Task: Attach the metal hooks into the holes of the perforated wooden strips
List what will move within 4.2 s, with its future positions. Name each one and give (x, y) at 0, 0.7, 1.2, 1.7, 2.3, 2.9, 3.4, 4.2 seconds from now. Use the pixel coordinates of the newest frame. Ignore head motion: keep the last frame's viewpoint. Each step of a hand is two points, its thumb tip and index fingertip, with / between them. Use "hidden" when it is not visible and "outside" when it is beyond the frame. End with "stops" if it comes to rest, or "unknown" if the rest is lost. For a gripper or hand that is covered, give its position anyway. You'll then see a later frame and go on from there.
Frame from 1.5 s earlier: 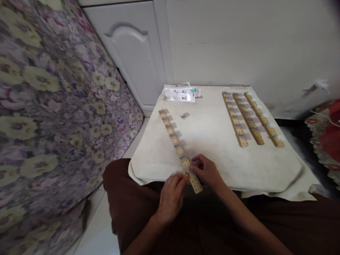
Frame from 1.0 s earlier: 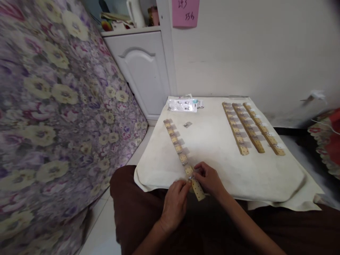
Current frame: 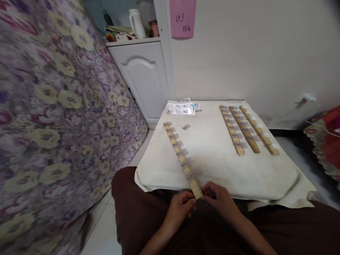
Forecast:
perforated wooden strip: (181, 157) (179, 157) (177, 154) stops
metal hook with clear backing: (186, 127) (186, 127) (186, 127) (186, 127) (186, 127) (186, 127) (184, 128) (195, 145)
left hand: (197, 199)/(197, 203) (196, 194)/(197, 198) (192, 189)/(194, 192) (192, 186)/(193, 194) (188, 187)/(189, 201) (167, 169)/(167, 171) stops
right hand: (203, 198)/(201, 194) (199, 196)/(199, 195) (196, 191)/(197, 191) (196, 188)/(194, 188) (197, 187)/(196, 186) (190, 132)/(187, 127) (186, 130)/(183, 127) (196, 144)/(199, 149)

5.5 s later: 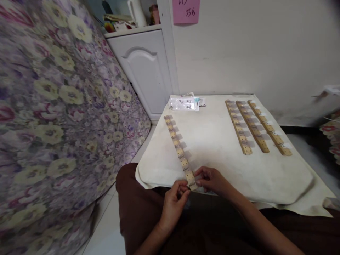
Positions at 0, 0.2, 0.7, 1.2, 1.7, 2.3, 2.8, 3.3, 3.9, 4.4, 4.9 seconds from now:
right hand: (198, 183)/(197, 178) (197, 183)/(197, 178) (197, 183)/(197, 178) (197, 183)/(197, 179) (197, 183)/(198, 179) (197, 183)/(197, 179) (197, 184)/(197, 179) (195, 184)/(196, 179) (195, 182)/(197, 177) (194, 182)/(197, 178) (209, 180)/(210, 182)

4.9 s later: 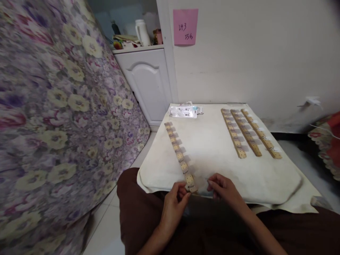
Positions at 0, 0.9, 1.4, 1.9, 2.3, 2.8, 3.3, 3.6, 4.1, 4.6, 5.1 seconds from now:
perforated wooden strip: (180, 156) (177, 157) (176, 154) (175, 154) (174, 154) (175, 153) (184, 148) (205, 139) (217, 126) stops
metal hook with clear backing: (192, 186) (192, 190) (190, 187) (189, 187) (189, 186) (191, 184) (199, 185) (213, 172) (222, 152) (221, 147) (222, 148)
left hand: (189, 194)/(187, 187) (191, 190)/(194, 201) (190, 190)/(192, 199) (191, 189)/(193, 197) (179, 183)/(181, 183) (179, 163)/(182, 159) (187, 161)/(191, 157) (207, 150)/(209, 147) (221, 135)/(222, 134) (220, 133)/(222, 133) (219, 134)/(220, 137)
right hand: (208, 182)/(209, 184) (196, 194)/(194, 200) (193, 189)/(194, 195) unknown

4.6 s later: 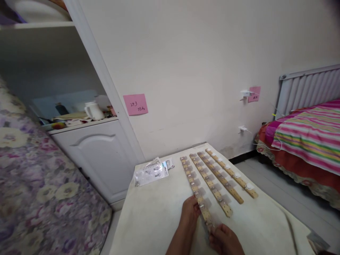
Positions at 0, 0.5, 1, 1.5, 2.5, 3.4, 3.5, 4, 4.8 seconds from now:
metal hook with clear backing: (211, 225) (212, 226) (214, 226) (214, 229) (218, 227) stops
left hand: (203, 199)/(204, 197) (202, 200)/(205, 203) (202, 212)/(209, 217) (205, 222)/(210, 225) (211, 223)/(215, 226) outside outside (222, 254)/(201, 220) (205, 223)/(184, 196)
right hand: (209, 227)/(217, 234) (210, 224)/(215, 233) (214, 230)/(216, 232) (218, 236)/(219, 231) (222, 238)/(223, 228) outside outside (240, 244)/(241, 205) (250, 208)/(253, 176)

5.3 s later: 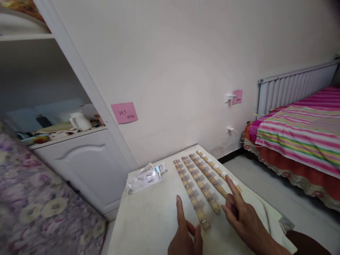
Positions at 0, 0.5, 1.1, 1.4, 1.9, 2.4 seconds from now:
left hand: (193, 224)/(174, 202) (193, 226)/(174, 203) (200, 239)/(198, 225) (204, 230)/(201, 220) (201, 223)/(203, 224) (200, 219)/(201, 218)
right hand: (226, 204)/(228, 178) (222, 207)/(223, 182) (217, 227)/(216, 226) (213, 223)/(216, 226) (212, 218)/(215, 223) (211, 218)/(214, 224)

